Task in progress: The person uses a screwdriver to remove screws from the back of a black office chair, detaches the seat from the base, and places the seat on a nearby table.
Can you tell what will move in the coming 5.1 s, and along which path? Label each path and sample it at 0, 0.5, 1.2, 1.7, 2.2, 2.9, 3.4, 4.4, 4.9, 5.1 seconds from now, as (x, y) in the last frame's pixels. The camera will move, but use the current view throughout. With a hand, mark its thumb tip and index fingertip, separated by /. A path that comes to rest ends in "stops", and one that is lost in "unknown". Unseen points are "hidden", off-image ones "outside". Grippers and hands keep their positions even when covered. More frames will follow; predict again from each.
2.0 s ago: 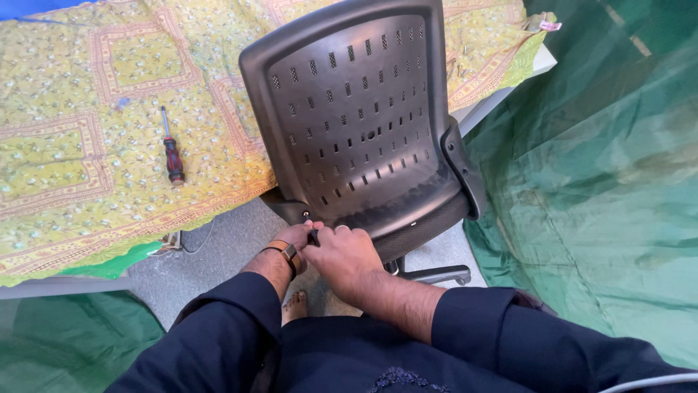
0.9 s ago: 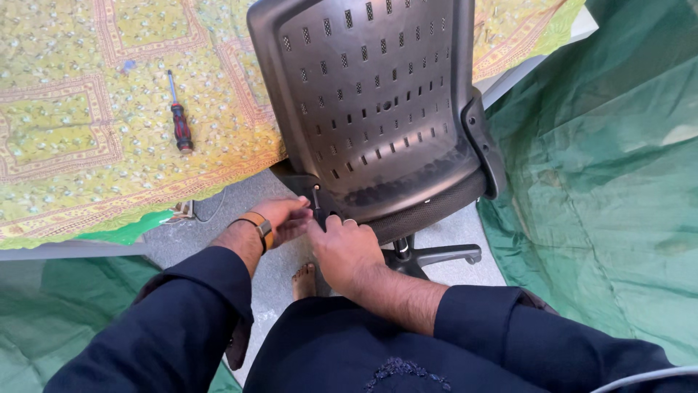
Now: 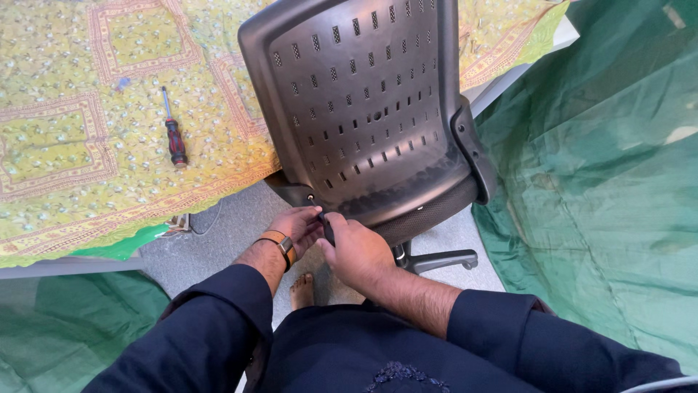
black-handled screwdriver: (327, 228) (322, 218) (320, 223) (315, 221) (321, 219) (326, 216) (319, 221) (328, 220) stops
right hand: (321, 244)/(332, 222) (321, 253)/(321, 227) (312, 240)/(318, 212) (328, 247)/(315, 232) (331, 250)/(321, 233) (330, 237)/(322, 221) (329, 247)/(313, 220) (321, 224)/(334, 225) (328, 222)/(336, 236) (335, 237)/(335, 223)

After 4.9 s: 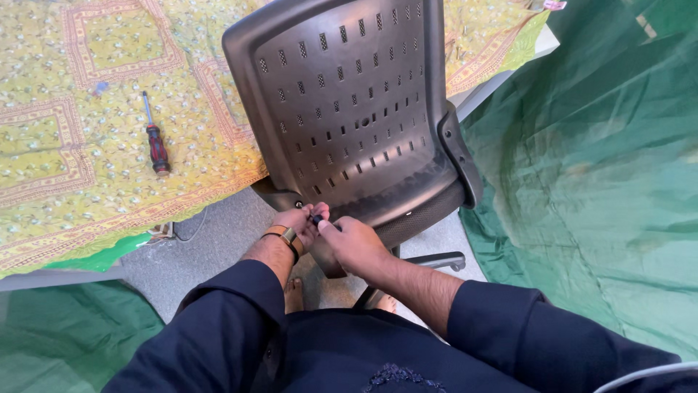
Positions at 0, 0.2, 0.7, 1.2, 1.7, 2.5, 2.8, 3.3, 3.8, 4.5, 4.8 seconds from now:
black-handled screwdriver: (321, 222) (323, 220) (338, 228) (326, 245) (345, 241) (351, 240) (349, 243) (351, 244) (351, 247) stops
left hand: (304, 207)/(310, 207) (305, 208)/(313, 208) (306, 210)/(315, 208) (315, 202)/(325, 202) (325, 198)/(335, 196) (329, 200)/(338, 197) (327, 203)/(336, 200) (328, 205)/(338, 201) (328, 208)/(337, 204) stops
right hand: (322, 225)/(330, 240) (329, 241)/(329, 227) (355, 206)/(354, 218) (437, 127)/(433, 131) (439, 56)/(438, 52) (422, 61)/(428, 57) (430, 54)/(430, 52) (473, 18)/(472, 20) (459, 29)/(458, 31) (448, 45)/(448, 46) (448, 47)/(448, 48)

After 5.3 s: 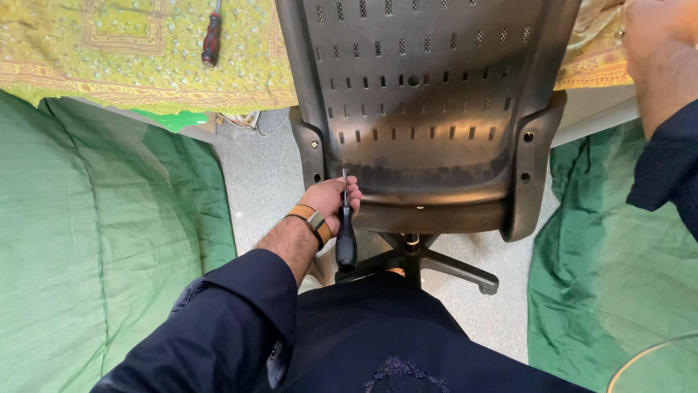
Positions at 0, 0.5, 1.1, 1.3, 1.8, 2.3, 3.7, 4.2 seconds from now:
black-handled screwdriver: (346, 233) (351, 226) (351, 215) (347, 217) (340, 220) (341, 224) (346, 233) (342, 234)
left hand: (342, 180)/(353, 180) (348, 173)/(358, 173) (349, 159)/(361, 161) (347, 160)/(357, 161) (340, 162)/(352, 165) (341, 167)/(352, 169) (344, 176)/(356, 179) (341, 178)/(352, 181)
right hand: (632, 26)/(633, 28) (614, 24)/(604, 15) (620, 19)/(617, 16) (628, 11)/(623, 4) (593, 27)/(607, 15) (606, 17)/outside (625, 43)/(632, 34) (617, 27)/(635, 36)

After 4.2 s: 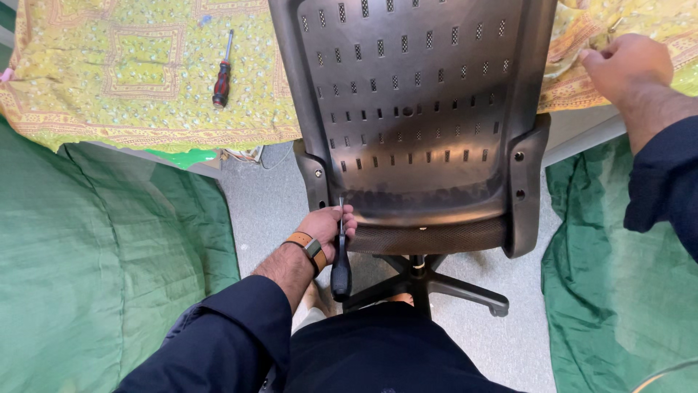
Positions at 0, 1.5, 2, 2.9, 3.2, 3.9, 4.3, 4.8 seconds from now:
black-handled screwdriver: (341, 262) (269, 242) (222, 220) (150, 120) (140, 172) (159, 147) (162, 129) (159, 152)
metal screw: hidden hidden hidden hidden (143, 98) (162, 73) (167, 84) (125, 75)
left hand: (338, 207)/(349, 209) (285, 160)/(289, 173) (234, 159)/(242, 155) (158, 131)/(154, 124) (158, 105)/(167, 102) (177, 82)/(177, 80) (171, 89)/(169, 85) (172, 90)/(177, 88)
right hand: (587, 57)/(604, 64) (312, 163)/(303, 162) (227, 148)/(223, 147) (197, 92)/(195, 98) (171, 104)/(177, 103) (198, 84)/(204, 77) (197, 85)/(205, 76) (161, 86)/(171, 59)

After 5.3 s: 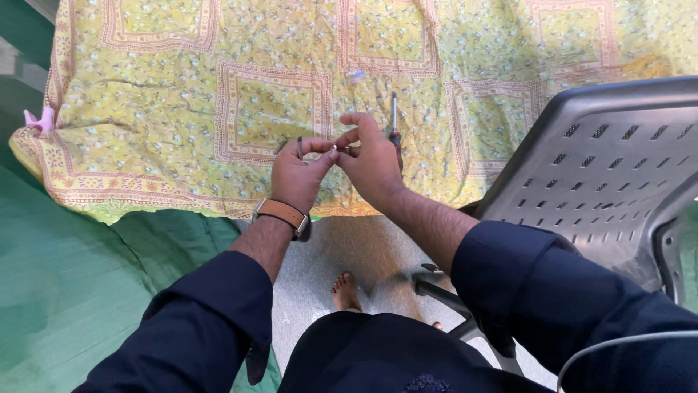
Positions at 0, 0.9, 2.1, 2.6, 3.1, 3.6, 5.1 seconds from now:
black-handled screwdriver: (303, 227) (310, 238) (275, 134) (322, 243) (432, 283) (567, 331) (581, 329)
metal screw: (335, 147) (288, 139) stops
metal screw: hidden (347, 149) (301, 143) (290, 147) stops
left hand: (334, 153)/(329, 150) (350, 160)/(344, 155) (295, 142)/(286, 139) (348, 157)/(351, 164) (420, 210)/(431, 218) (560, 299)/(558, 292) (578, 308)/(570, 299)
right hand: (337, 154)/(346, 120) (354, 151)/(354, 132) (379, 190)/(378, 186) (386, 218)/(384, 216) (436, 306)/(434, 310) (575, 360)/(568, 353) (659, 300)/(642, 291)

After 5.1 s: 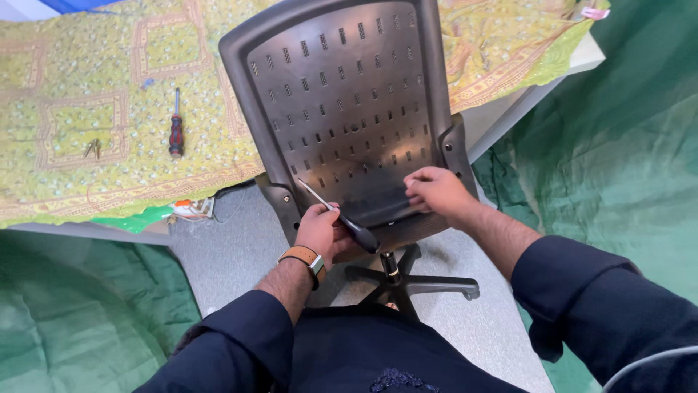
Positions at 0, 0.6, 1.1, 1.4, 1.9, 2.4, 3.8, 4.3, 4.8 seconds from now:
black-handled screwdriver: (353, 228) (334, 226) (311, 227) (307, 228) (308, 230) (306, 233) (296, 214) (310, 216) (313, 219)
left hand: (336, 209)/(338, 206) (326, 221)/(330, 226) (296, 216)/(300, 207) (297, 216)/(303, 208) (303, 218)/(305, 209) (302, 217)/(305, 208) (305, 212)/(308, 212) (313, 205)/(314, 205) (306, 205)/(311, 209)
right hand: (409, 183)/(405, 184) (332, 240)/(337, 238) (316, 233)/(317, 242) (312, 236)/(313, 246) (310, 226)/(308, 236) (309, 227)/(307, 238) (303, 238)/(309, 229) (285, 215)/(299, 211) (302, 228)/(307, 230)

